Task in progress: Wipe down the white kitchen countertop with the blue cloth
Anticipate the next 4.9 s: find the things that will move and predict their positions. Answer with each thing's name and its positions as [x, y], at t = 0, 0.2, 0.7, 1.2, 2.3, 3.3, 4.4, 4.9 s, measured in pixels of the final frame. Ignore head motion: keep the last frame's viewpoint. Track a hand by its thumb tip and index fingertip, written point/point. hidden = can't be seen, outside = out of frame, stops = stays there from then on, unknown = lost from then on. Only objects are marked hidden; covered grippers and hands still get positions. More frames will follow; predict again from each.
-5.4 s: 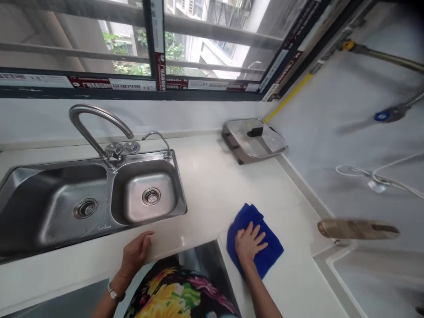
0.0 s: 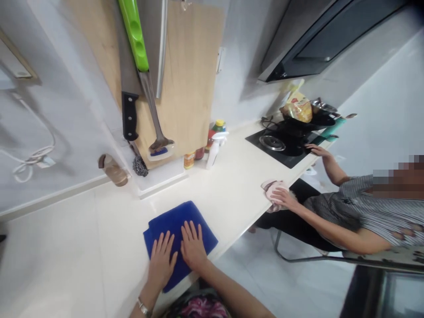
blue cloth: [178, 242] [167, 248] [168, 246] [183, 222] [198, 190] [125, 254] [120, 239] [116, 212]
left hand: [173, 252]/[174, 235] [163, 259]/[162, 243] [184, 233]/[179, 220] [195, 213]/[190, 202] [209, 185]/[204, 176] [140, 238]/[133, 228] [132, 223]/[126, 215] [131, 201]/[128, 193]
right hand: [180, 243]/[180, 226] [173, 250]/[169, 233] [232, 216]/[227, 207] [238, 207]/[235, 201] [240, 207]/[236, 201] [240, 210]/[236, 203] [238, 215]/[236, 204] [238, 214]/[236, 205]

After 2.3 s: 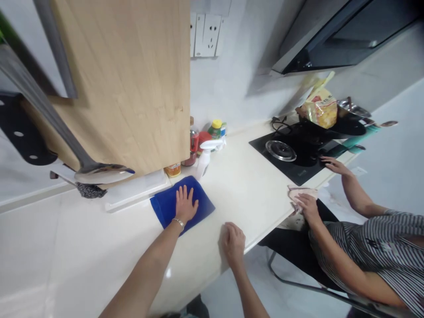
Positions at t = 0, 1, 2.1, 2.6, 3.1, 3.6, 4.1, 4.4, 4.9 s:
blue cloth: [183, 206] [79, 285] [78, 263] [82, 227] [81, 238] [120, 284] [185, 273] [187, 274] outside
left hand: [196, 201]/[192, 189] [100, 265]/[96, 250] [96, 244]/[93, 231] [101, 214]/[101, 203] [101, 224]/[98, 212] [142, 267]/[136, 249] [215, 284]/[202, 251] [207, 302]/[203, 266] outside
right hand: [229, 234]/[225, 226] [228, 239]/[224, 228] [225, 243]/[225, 229] [225, 244]/[225, 230] [226, 241]/[225, 229] [227, 240]/[225, 228] [227, 239]/[226, 228] [225, 241]/[226, 230] [226, 244]/[226, 232]

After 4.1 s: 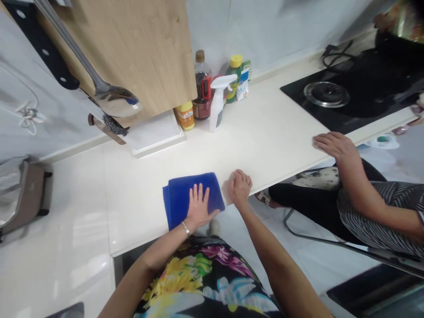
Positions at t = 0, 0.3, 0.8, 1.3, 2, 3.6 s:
blue cloth: [193, 201] [195, 203] [130, 237] [114, 226] [109, 200] [107, 179]
left hand: [218, 210]/[208, 187] [211, 221]/[209, 198] [148, 247]/[144, 226] [124, 217]/[120, 207] [124, 192]/[119, 181] [121, 171]/[117, 162]
right hand: [234, 181]/[234, 173] [232, 183]/[234, 175] [233, 186]/[234, 177] [232, 185]/[233, 176] [231, 185]/[234, 176] [226, 187]/[232, 174]

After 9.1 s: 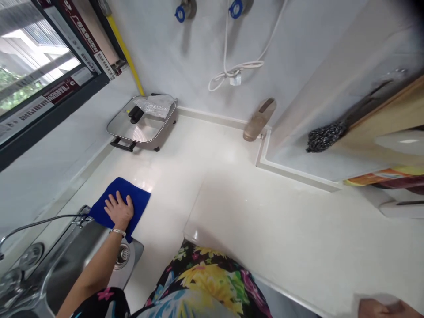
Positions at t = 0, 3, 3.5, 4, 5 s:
blue cloth: [120, 206] [214, 138] [218, 173] [267, 221] [304, 259]
left hand: [129, 196]/[118, 192] [229, 138]/[229, 129] [235, 177]/[235, 163] [284, 238]/[293, 225] [234, 199]/[235, 195]

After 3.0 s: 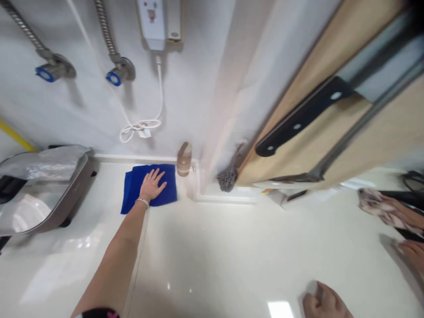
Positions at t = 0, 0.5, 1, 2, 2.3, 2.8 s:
blue cloth: [150, 186] [160, 232] [222, 270] [261, 299] [266, 294] [285, 276]
left hand: [166, 182]/[164, 172] [179, 228]/[176, 211] [240, 284]/[242, 262] [182, 263]/[184, 254] [182, 262]/[183, 251] [167, 273]/[167, 259]
right hand: [311, 298]/[320, 279] [313, 294]/[320, 282] [309, 292]/[313, 279] [261, 292]/[257, 270] [267, 292]/[263, 268] [281, 267]/[276, 248]

